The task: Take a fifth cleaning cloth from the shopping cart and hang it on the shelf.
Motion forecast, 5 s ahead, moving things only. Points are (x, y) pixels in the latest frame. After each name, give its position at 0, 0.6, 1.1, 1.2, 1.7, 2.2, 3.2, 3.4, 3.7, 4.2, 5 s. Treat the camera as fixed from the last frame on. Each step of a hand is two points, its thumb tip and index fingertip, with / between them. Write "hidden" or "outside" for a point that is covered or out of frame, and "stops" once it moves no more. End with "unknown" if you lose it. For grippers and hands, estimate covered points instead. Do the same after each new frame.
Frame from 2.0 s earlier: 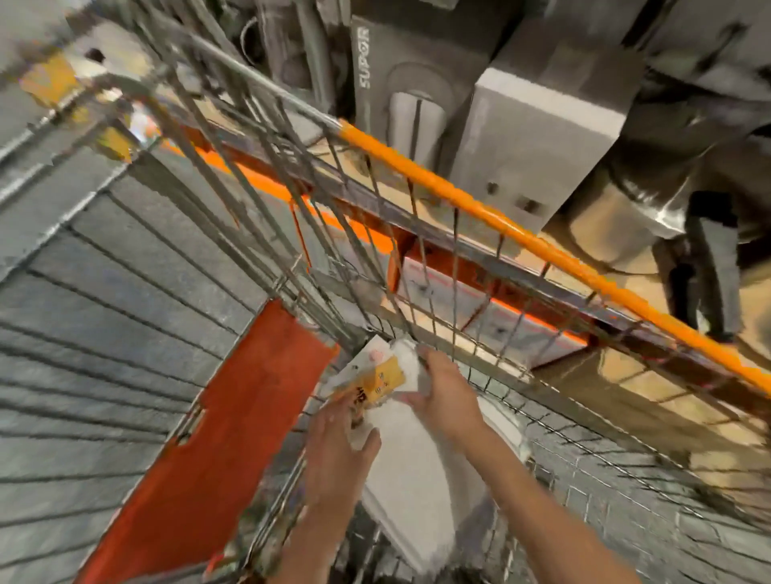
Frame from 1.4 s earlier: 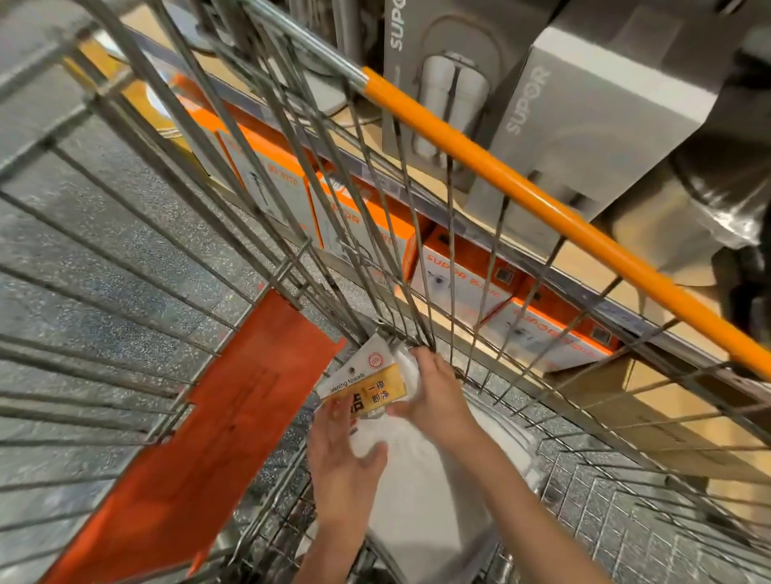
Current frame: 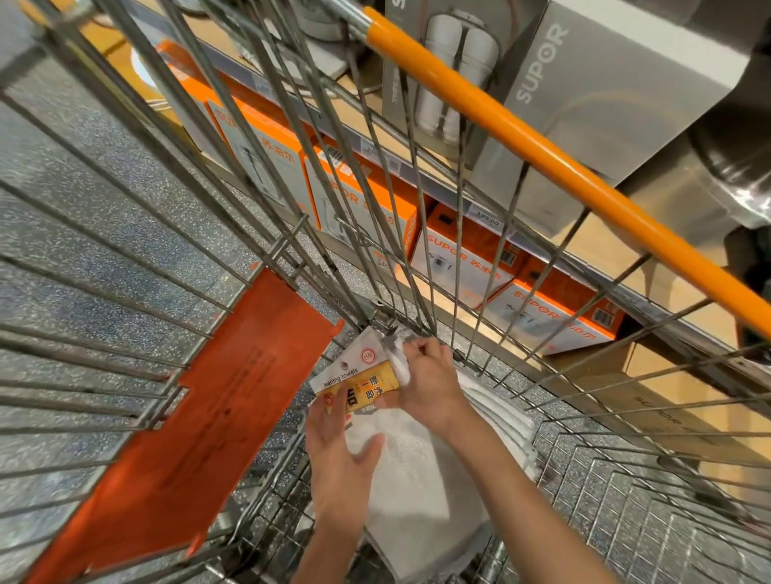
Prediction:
right hand: (370, 398)/(391, 348) (369, 403)/(382, 356) (375, 401)/(389, 359) stops

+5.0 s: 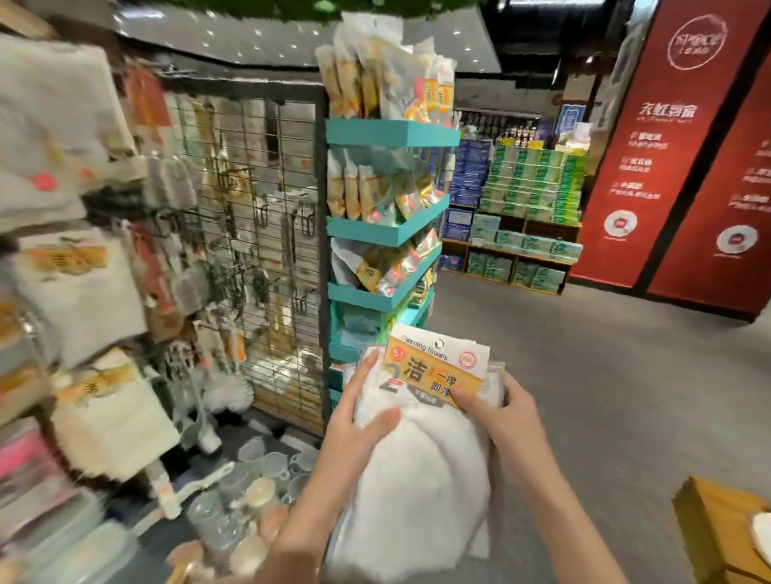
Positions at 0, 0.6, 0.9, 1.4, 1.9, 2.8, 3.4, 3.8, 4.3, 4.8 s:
white cleaning cloth pack with yellow label: (419, 455) (380, 329) (350, 314) (256, 302) (190, 301) (139, 273) (127, 272) (118, 271) (119, 267) (103, 255)
white cleaning cloth pack with yellow label: hidden hidden hidden hidden (136, 380) (88, 335) (94, 332) (88, 328) (91, 327) (88, 342)
left hand: (398, 410)/(379, 354) (349, 319)/(321, 291) (306, 322)/(290, 300) (204, 318)/(193, 311) (124, 341)/(109, 327) (56, 324)/(30, 311) (48, 327)/(22, 313) (37, 324)/(13, 310) (40, 324)/(16, 308) (29, 343)/outside
right hand: (451, 394)/(462, 372) (381, 303)/(385, 292) (342, 296)/(344, 288) (255, 286)/(253, 278) (191, 288)/(190, 274) (127, 255)/(124, 228) (112, 256)/(105, 244) (104, 257)/(91, 244) (98, 265)/(85, 239) (102, 284)/(96, 255)

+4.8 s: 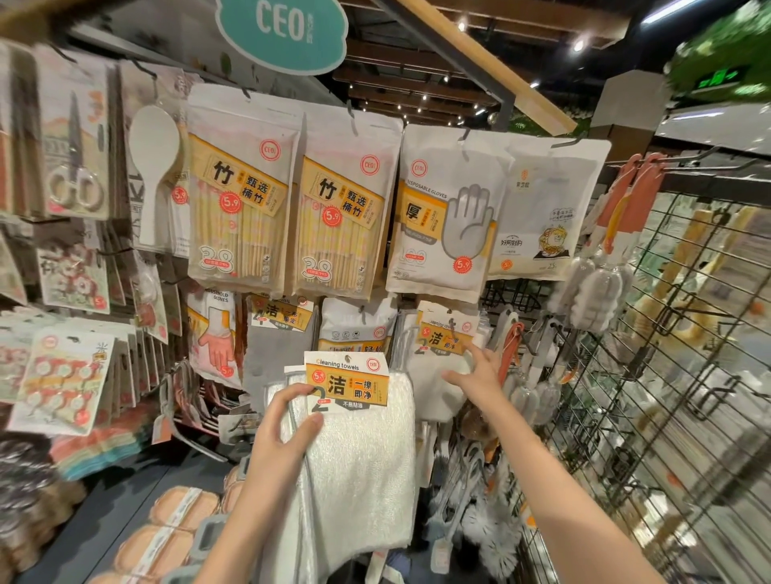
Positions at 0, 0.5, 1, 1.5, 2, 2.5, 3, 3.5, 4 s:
white cleaning cloth pack with yellow label: (355, 452) (338, 489) (341, 475) (367, 442) (419, 412) (442, 390) (446, 380) (439, 368) (439, 369)
white cleaning cloth pack with yellow label: hidden hidden hidden (306, 463) (333, 443) (353, 431) (352, 427) (338, 437) (341, 449)
left hand: (322, 418)/(319, 390) (322, 436)/(319, 405) (329, 421)/(296, 371) (320, 395)/(304, 362) (322, 386)/(310, 352) (332, 378)/(321, 347) (326, 379)/(318, 348) (314, 382)/(317, 365) (315, 405)/(315, 374)
right hand: (441, 373)/(460, 341) (369, 400)/(384, 366) (380, 398)/(402, 384) (404, 375)/(419, 358) (451, 361)/(464, 342) (470, 350)/(473, 333) (471, 346)/(464, 335) (454, 352)/(460, 324) (427, 356)/(436, 328)

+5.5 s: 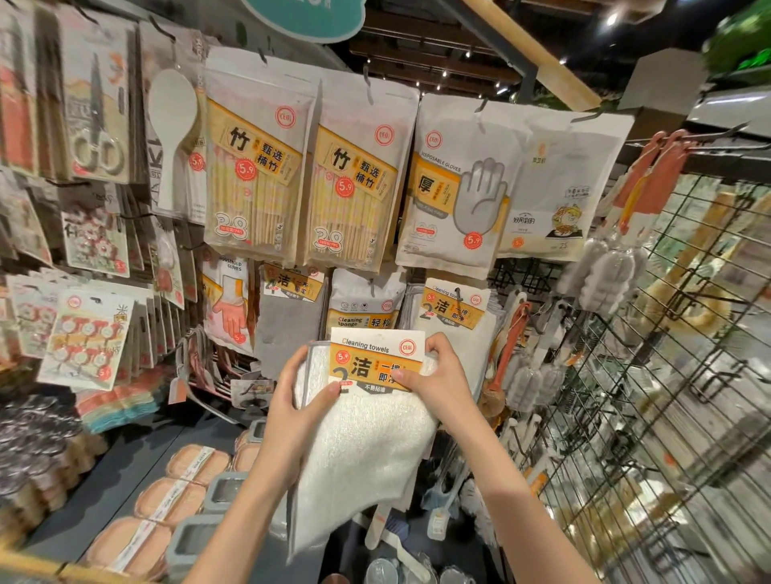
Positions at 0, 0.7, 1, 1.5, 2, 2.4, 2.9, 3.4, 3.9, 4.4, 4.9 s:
white cleaning cloth pack with yellow label: (364, 424) (384, 417) (396, 408) (424, 390) (443, 372) (442, 364) (443, 356) (446, 340) (454, 327) stops
white cleaning cloth pack with yellow label: hidden (311, 436) (319, 433) (342, 418) (357, 408) (356, 402) (351, 400) (352, 406) (365, 418) (369, 428) (378, 432)
left hand: (338, 385)/(316, 345) (334, 375)/(329, 351) (325, 373)/(325, 346) (335, 375)/(331, 342) (345, 368)/(343, 341) (338, 367)/(341, 343) (328, 368)/(333, 346) (329, 372)/(322, 341) (341, 381)/(323, 340) (340, 384)/(323, 350) (356, 387)/(335, 349)
right hand: (394, 373)/(422, 358) (416, 356)/(430, 339) (427, 351)/(448, 322) (460, 343)/(477, 320) (474, 328)/(486, 308) (471, 321)/(470, 306) (465, 318)/(470, 301) (453, 328)/(465, 305) (401, 356)/(407, 330) (391, 376)/(406, 342) (401, 373)/(426, 353)

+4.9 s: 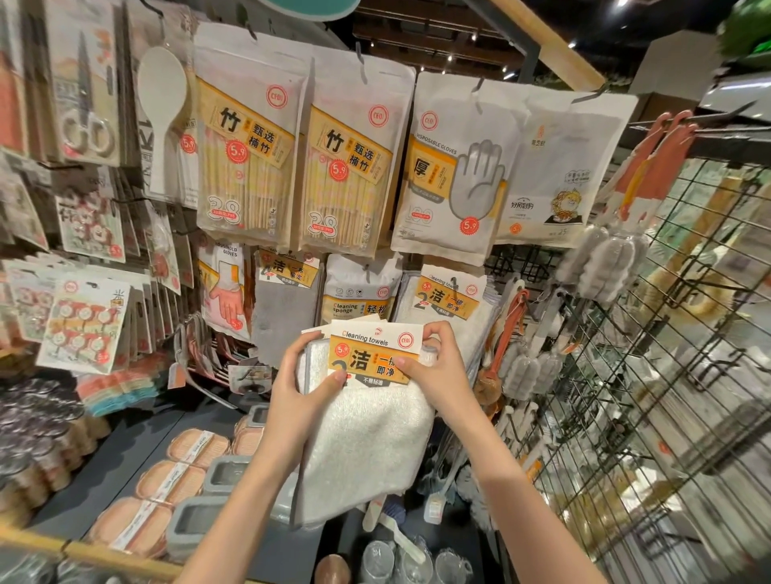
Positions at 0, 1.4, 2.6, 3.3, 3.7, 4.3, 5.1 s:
white cleaning cloth pack with yellow label: (367, 415) (429, 367) (440, 330) (441, 325) (442, 305) stops
white cleaning cloth pack with yellow label: hidden (337, 395) (344, 379) (346, 393) (354, 401) (354, 406) (364, 400)
left hand: (347, 371)/(326, 333) (317, 359)/(301, 325) (315, 348)/(299, 313) (315, 356)/(298, 323) (325, 364)/(308, 329) (319, 367)/(299, 332) (303, 346)/(303, 325)
right hand: (394, 359)/(418, 338) (472, 323)/(489, 300) (465, 310)/(463, 290) (451, 318)/(457, 293) (396, 340)/(405, 305) (375, 360)/(388, 316) (397, 353)/(409, 327)

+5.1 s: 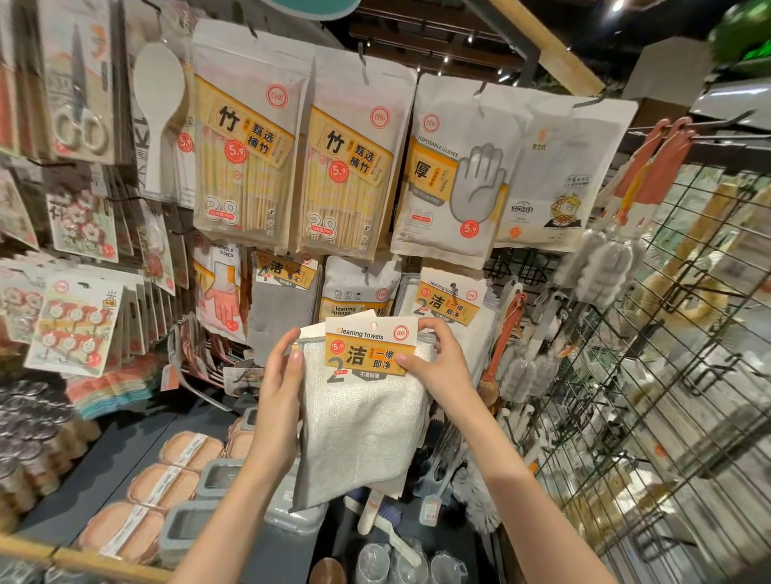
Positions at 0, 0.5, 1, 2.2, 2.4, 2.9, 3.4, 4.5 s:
white cleaning cloth pack with yellow label: (365, 406) (407, 388) (441, 361) (441, 333) (442, 332) (451, 323) stops
white cleaning cloth pack with yellow label: hidden (325, 396) (334, 390) (343, 389) (347, 391) (357, 404) (371, 407) (444, 347)
left hand: (303, 351)/(303, 328) (306, 361)/(292, 325) (297, 357)/(282, 324) (304, 358)/(290, 323) (307, 359)/(293, 325) (319, 366)/(307, 330) (332, 368)/(318, 331) (327, 358)/(323, 334)
right hand: (397, 357)/(410, 331) (442, 342)/(455, 317) (478, 322)/(492, 299) (451, 317)/(462, 298) (452, 308)/(460, 293) (372, 357)/(386, 313) (393, 366)/(390, 324) (470, 321)/(468, 298)

